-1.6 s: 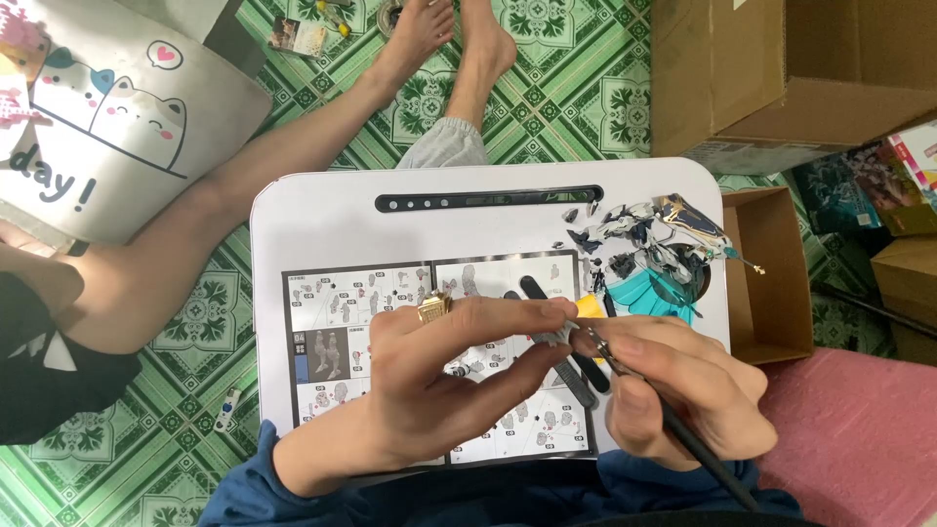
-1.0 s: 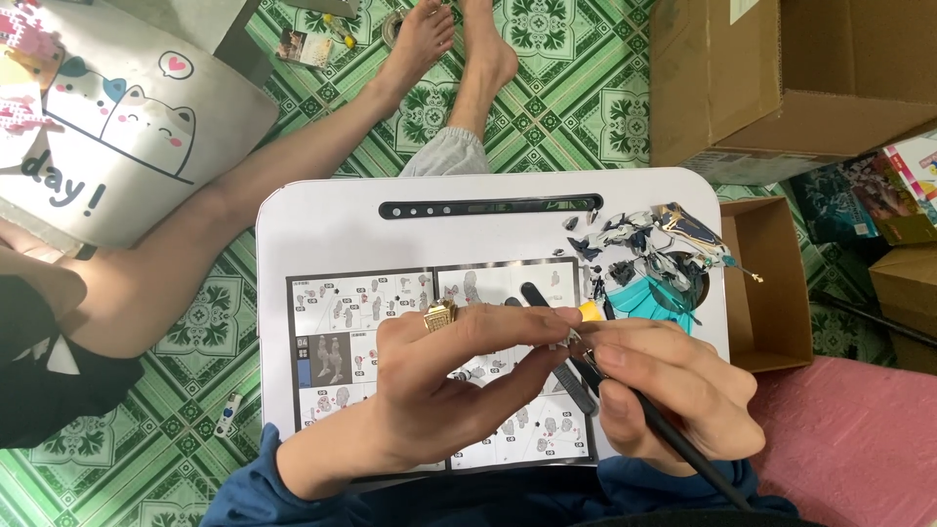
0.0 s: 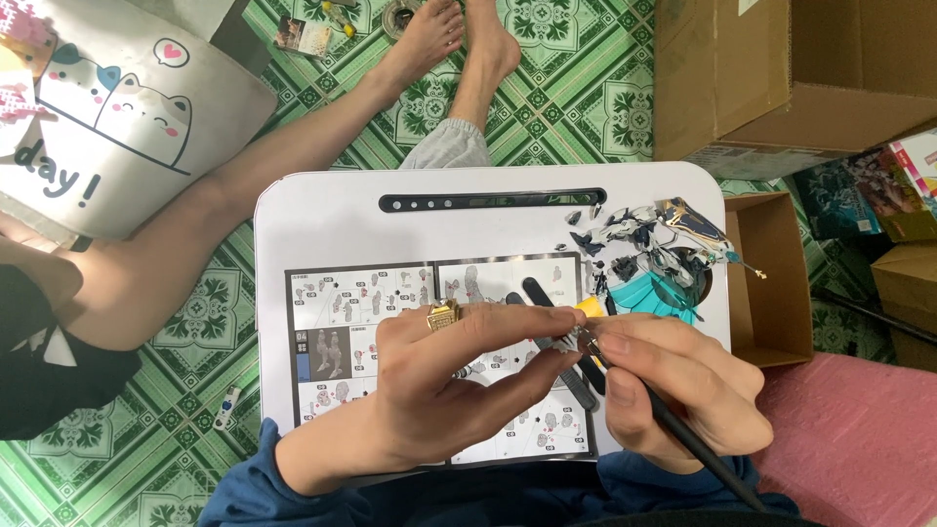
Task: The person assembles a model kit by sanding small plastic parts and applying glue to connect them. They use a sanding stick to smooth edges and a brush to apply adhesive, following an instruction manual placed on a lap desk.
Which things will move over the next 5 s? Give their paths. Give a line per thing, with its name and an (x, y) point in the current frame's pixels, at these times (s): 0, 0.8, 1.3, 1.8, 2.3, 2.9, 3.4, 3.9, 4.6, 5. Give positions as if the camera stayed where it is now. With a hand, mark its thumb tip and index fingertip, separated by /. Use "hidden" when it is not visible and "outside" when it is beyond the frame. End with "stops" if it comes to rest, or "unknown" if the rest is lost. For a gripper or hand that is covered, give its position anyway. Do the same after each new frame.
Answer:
black hobby knife: (678, 429) (679, 430) (681, 445) (681, 448) (682, 450) (681, 452) (683, 447) stops
small white plastic model part: (570, 340) (568, 340) (566, 347) (562, 350) (561, 353) (562, 359) (561, 363) (561, 367) stops
left hand: (574, 348)/(566, 322) (571, 345)/(567, 320) (560, 361)/(546, 329) (566, 376)/(546, 334) (564, 378)/(544, 337) (562, 383)/(543, 342) (557, 389)/(543, 348) (561, 401)/(539, 349) stops
right hand: (620, 367)/(616, 338) (622, 364)/(614, 336) (621, 403)/(614, 370) (613, 402)/(604, 369) (612, 403)/(601, 373) (612, 403)/(600, 375) (612, 409)/(600, 377) (627, 419)/(617, 390) (614, 410)/(608, 387) (615, 413)/(604, 389)

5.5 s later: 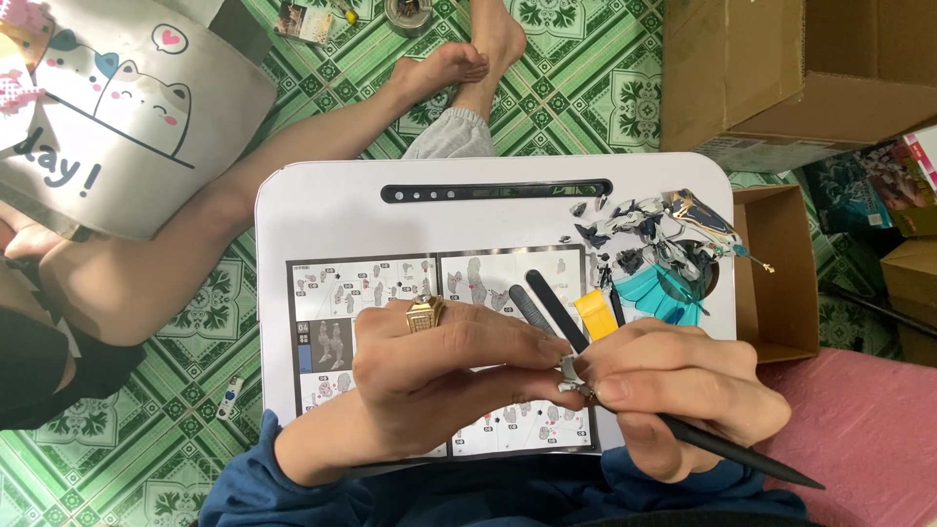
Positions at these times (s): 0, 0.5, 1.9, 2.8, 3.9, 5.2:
black hobby knife: (700, 436) (696, 438) (698, 436) (715, 397) (521, 406) (521, 406)
small white plastic model part: (570, 373) (570, 375) (569, 378) (565, 372) (547, 395) (542, 351)
black sanding stick: (558, 312) (558, 312) (558, 312) (558, 312) (538, 282) (579, 381)
left hand: (564, 395)/(547, 351) (571, 408)/(546, 354) (572, 414)/(551, 368) (562, 406)/(544, 361) (548, 426)/(529, 381) (531, 374)/(528, 341)
right hand: (627, 414)/(611, 385) (628, 420)/(611, 387) (627, 416)/(612, 391) (660, 388)/(611, 380) (562, 338)/(556, 302) (587, 394)/(611, 347)

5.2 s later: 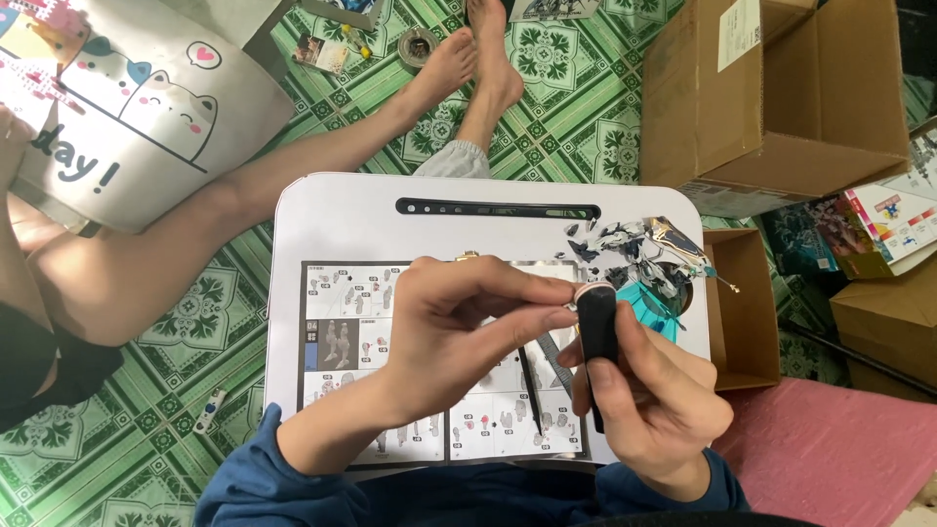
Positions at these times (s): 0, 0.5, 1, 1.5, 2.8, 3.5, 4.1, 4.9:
small white plastic model part: (572, 305) (583, 305) (596, 312) (591, 321) (590, 308) (583, 304) stops
black sanding stick: (599, 337) (608, 326) (619, 319) (614, 330) (625, 336) (611, 331) (608, 327) (606, 324)
left hand: (563, 324)/(560, 297) (573, 324)/(576, 300) (582, 328)/(585, 303) (585, 332)/(584, 313) (580, 322)/(576, 298) (573, 317)/(569, 298) (580, 315)/(573, 296) (573, 312)/(571, 292)
right hand: (599, 361)/(622, 313) (605, 347)/(636, 301) (616, 334)/(650, 287) (609, 350)/(638, 304) (617, 357)/(654, 312) (607, 349)/(637, 311) (602, 346)/(632, 308) (603, 343)/(632, 304)

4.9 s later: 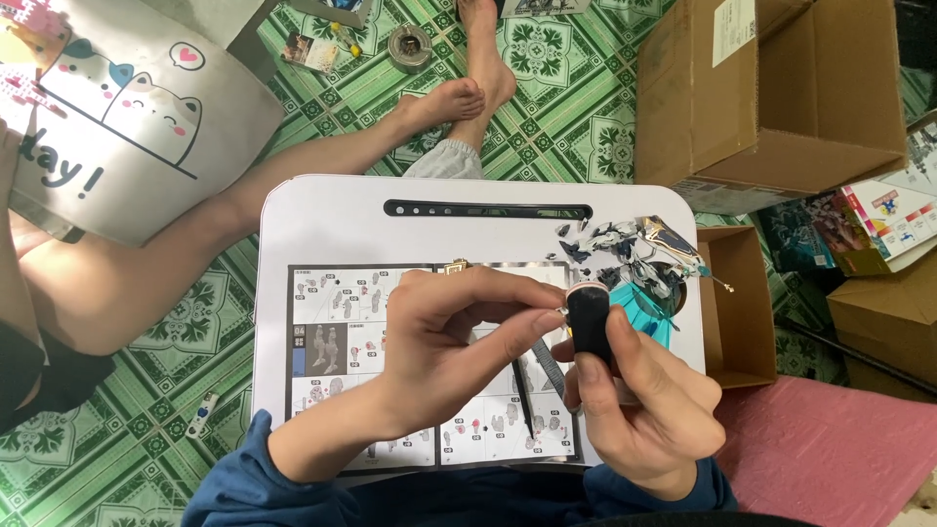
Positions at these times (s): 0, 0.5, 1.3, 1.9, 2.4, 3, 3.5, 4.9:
small white plastic model part: (562, 310) (563, 312) (563, 309) (554, 302) (558, 305) (563, 319) (565, 334) (545, 284)
black sanding stick: (590, 334) (591, 335) (599, 337) (586, 346) (582, 347) (606, 359) (595, 369) hidden
gray sanding stick: (549, 366) (549, 366) (549, 366) (549, 366) (549, 366) (549, 366) (549, 366) (547, 338)
left hand: (553, 324)/(552, 303) (551, 322)/(551, 306) (544, 322)/(547, 304) (540, 315)/(542, 294) (542, 321)/(544, 300) (551, 334)/(551, 317) (544, 337)/(547, 334) (527, 297)/(537, 268)
right hand: (588, 352)/(617, 314) (587, 352)/(617, 314) (598, 353)/(628, 314) (585, 363)/(610, 327) (582, 361)/(607, 330) (602, 367)/(636, 339) (590, 378)/(618, 351) (525, 336)/(544, 301)

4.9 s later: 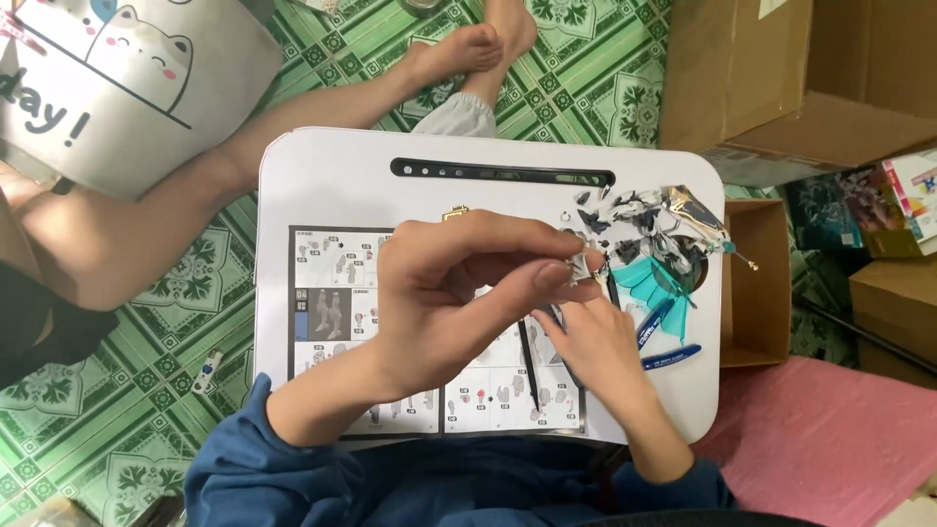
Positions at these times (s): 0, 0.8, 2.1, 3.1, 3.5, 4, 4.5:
small white plastic model part: (578, 268) (604, 298) (605, 287) (593, 259) (615, 288) (623, 327) (618, 338)
gray sanding stick: (559, 315) (645, 348) (639, 311) (628, 290) (683, 295) (687, 323) (683, 329)
left hand: (556, 281)/(570, 248) (590, 310)/(603, 287) (600, 296)/(603, 275) (590, 283)/(591, 242) (608, 318)/(615, 275) (609, 348)/(619, 301) (608, 362)/(614, 312)
right hand: (537, 312)/(559, 276) (623, 348)/(649, 316) (629, 294)/(672, 279) (607, 282)/(649, 260) (669, 293)/(716, 236) (672, 326)/(706, 263) (669, 337)/(694, 258)

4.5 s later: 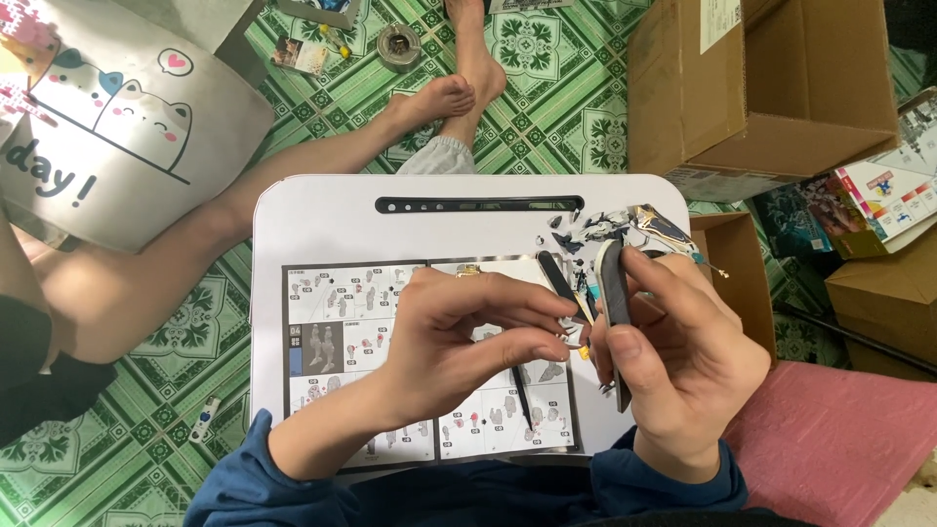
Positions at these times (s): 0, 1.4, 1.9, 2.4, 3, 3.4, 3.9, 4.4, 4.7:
small white plastic model part: (568, 331) (588, 360) (575, 327) (543, 317) (517, 309) (504, 305) (509, 313) (499, 312) (499, 313)
gray sanding stick: (616, 315) (663, 434) (648, 371) (543, 313) (497, 300) stops
white and navy model subassembly: hidden hidden hidden (449, 343) (447, 316) (468, 320) (490, 311) stops
left hand: (560, 352)/(564, 309) (582, 383)/(584, 343) (570, 350)/(568, 306) (539, 262)/(535, 251) (446, 331)/(448, 307) (465, 334)/(479, 305) (494, 332)/(489, 298) (488, 321)/(489, 290) (489, 321)/(490, 294)
right hand: (617, 328)/(634, 258) (594, 389)/(601, 365) (583, 331)/(594, 322) (522, 312)/(535, 307) (511, 291)/(509, 290) (504, 311)/(506, 297) (509, 328)/(510, 297) (507, 319)/(502, 307) (500, 327)/(501, 301)

